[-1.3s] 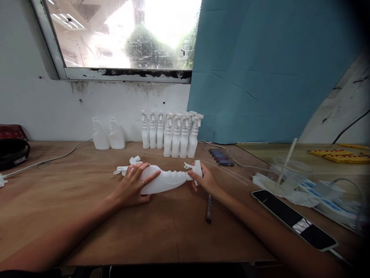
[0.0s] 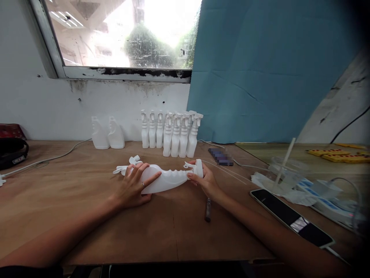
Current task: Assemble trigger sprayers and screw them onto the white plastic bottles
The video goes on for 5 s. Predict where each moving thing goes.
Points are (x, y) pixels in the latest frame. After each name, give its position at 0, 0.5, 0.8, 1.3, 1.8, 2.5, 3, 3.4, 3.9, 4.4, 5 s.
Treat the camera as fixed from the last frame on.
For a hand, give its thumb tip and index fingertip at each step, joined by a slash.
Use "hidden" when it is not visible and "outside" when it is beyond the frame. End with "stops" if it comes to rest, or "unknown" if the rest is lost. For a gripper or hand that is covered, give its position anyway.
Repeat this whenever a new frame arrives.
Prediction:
white spray bottle with trigger head: (164, 180) (168, 183) (165, 178) (170, 183) (169, 182) (169, 183) (170, 182) (175, 184) (176, 187) (179, 181) (179, 180)
left hand: (148, 189)/(161, 173) (151, 199)/(160, 171) (151, 192)/(157, 167) (154, 197)/(163, 171) (154, 198)/(162, 170) (157, 182)/(157, 169) (157, 182)/(155, 168) (161, 186)/(159, 172) (170, 203)/(167, 181) (171, 138)/(169, 136) (171, 139)/(170, 137)
right hand: (188, 173)/(190, 164) (190, 180)/(190, 165) (189, 178)/(188, 160) (190, 171)/(189, 164) (192, 173)/(190, 158) (192, 169)/(188, 154) (195, 166)/(190, 155) (204, 161)/(195, 152) (181, 157)/(171, 157) (183, 152)/(172, 154) (182, 150)/(172, 153)

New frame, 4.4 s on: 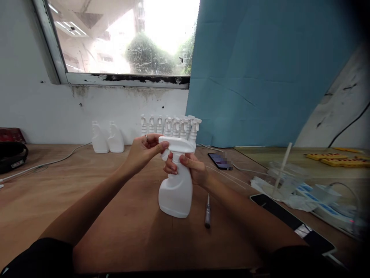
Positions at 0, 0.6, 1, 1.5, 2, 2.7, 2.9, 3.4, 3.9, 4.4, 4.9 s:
white spray bottle with trigger head: (176, 186) (177, 185) (178, 186) (165, 162) (156, 142) (159, 143) stops
white trigger sprayer head: (135, 165) (135, 165) (135, 165) (135, 165) (135, 165) (135, 165) (139, 163) (173, 187) (171, 192) stops
small white ring gasket: hidden hidden hidden (187, 170) (187, 170) (187, 170) (187, 170) (186, 171) (172, 187) hidden hidden
left hand: (170, 143)/(168, 141) (170, 143)/(169, 141) (156, 144)/(164, 142) (159, 173)/(157, 165) (159, 152)/(152, 146) (151, 158)/(147, 154) (143, 167)/(138, 165) (167, 191)/(175, 181) (168, 193)/(171, 185) (168, 197)/(174, 190) (172, 200)/(173, 192)
right hand: (182, 157)/(171, 158) (181, 155)/(171, 157) (173, 163)/(166, 161) (181, 162)/(177, 155) (188, 178)/(183, 171) (188, 178)/(185, 169) (189, 174)/(185, 165) (187, 173)/(186, 173) (175, 190)/(172, 190) (176, 196)/(174, 191) (176, 197)/(174, 194)

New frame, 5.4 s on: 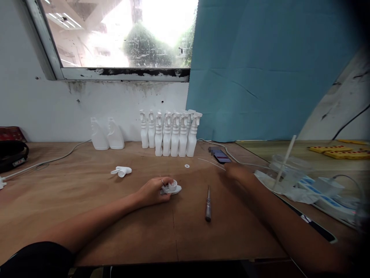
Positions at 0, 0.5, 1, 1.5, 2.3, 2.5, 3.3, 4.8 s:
white plastic bottle: (116, 136) (116, 136) (116, 136) (116, 136) (116, 136) (116, 136) hidden (147, 178)
white trigger sprayer head: (172, 188) (173, 188) (174, 190) (173, 189) (172, 188) (172, 195) (236, 139) (192, 169)
thin translucent dip tube: (224, 168) (202, 146) (197, 149) (192, 149) (168, 162) (175, 163) (194, 149) hidden
left hand: (168, 195)/(173, 186) (169, 195)/(171, 187) (170, 197)/(172, 187) (170, 197)/(176, 182) (171, 195)/(172, 173) (173, 191)/(172, 175) unknown
right hand: (220, 168)/(221, 169) (196, 166)/(194, 165) (177, 175)/(179, 177) (176, 178)/(178, 182) (183, 182)/(174, 175) (182, 190)/(171, 192) (225, 147)/(225, 139) (186, 179)/(183, 169)

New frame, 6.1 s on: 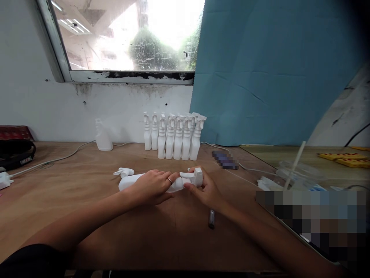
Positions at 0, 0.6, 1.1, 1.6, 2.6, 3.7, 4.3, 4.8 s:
white plastic bottle: (149, 183) (148, 186) (150, 182) (150, 181) (152, 160) (154, 143) stops
white trigger sprayer head: (195, 178) (196, 181) (194, 177) (193, 177) (165, 126) (156, 119) stops
white trigger sprayer head: (125, 172) (125, 172) (125, 172) (125, 172) (125, 172) (125, 172) (128, 173) (175, 192)
small white ring gasket: (191, 169) (191, 169) (191, 169) (191, 169) (191, 169) (191, 169) (190, 173) (188, 181)
left hand: (172, 194)/(177, 177) (174, 196)/(179, 178) (174, 192)/(185, 169) (174, 189)/(182, 169) (164, 154)/(149, 128) (158, 134)/(151, 129) (134, 170)/(132, 163) (173, 195)/(174, 188)
right hand: (185, 185)/(188, 175) (186, 186)/(191, 180) (184, 183)/(189, 173) (185, 183)/(185, 172) (189, 175)/(189, 159) (195, 177)/(191, 175) (190, 179)/(186, 176) (187, 180)/(187, 182)

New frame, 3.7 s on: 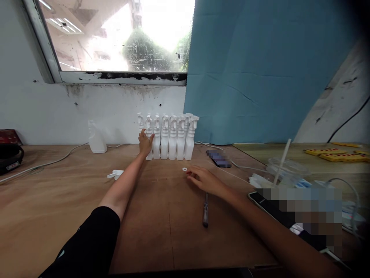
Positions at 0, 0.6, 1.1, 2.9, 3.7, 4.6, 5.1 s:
white trigger sprayer head: (116, 175) (120, 175) (166, 192) (164, 195) (164, 195) (166, 199) (167, 214)
small white ring gasket: (185, 169) (183, 173) (181, 180) hidden hidden hidden hidden
thin translucent dip tube: (235, 175) (235, 175) (235, 175) hidden (189, 151) (169, 171) (170, 171)
left hand: (153, 135)/(145, 130) (129, 172)/(126, 164) (168, 195)/(168, 188) (164, 201)/(167, 191) (166, 202)/(171, 190) (169, 204)/(169, 188) (141, 157)/(137, 155)
right hand: (189, 177)/(185, 175) (184, 179)/(181, 176) (181, 179)/(181, 182) unknown

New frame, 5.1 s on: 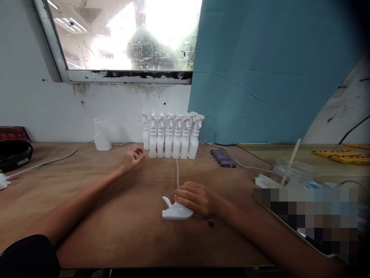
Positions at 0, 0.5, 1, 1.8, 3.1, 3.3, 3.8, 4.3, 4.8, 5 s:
white plastic bottle: (102, 137) (105, 138) (131, 156) (136, 177) (137, 186) stops
white trigger sprayer head: (176, 210) (180, 201) (222, 153) (229, 146) (184, 182) stops
thin translucent dip tube: (177, 169) (185, 166) (178, 160) (188, 161) hidden hidden hidden hidden hidden hidden
left hand: (146, 155)/(142, 153) (114, 132)/(100, 129) (142, 153)/(132, 141) (153, 182)/(144, 173) (161, 197)/(151, 186) (161, 197)/(151, 186) (162, 197)/(152, 187) (162, 198)/(152, 187) (163, 199)/(154, 185) (163, 197)/(167, 171)
right hand: (185, 206)/(174, 203) (186, 200)/(177, 192) (213, 159)/(212, 153) (225, 153)/(222, 150) (176, 192)/(176, 179) (176, 191)/(177, 180) (176, 192)/(179, 181) stops

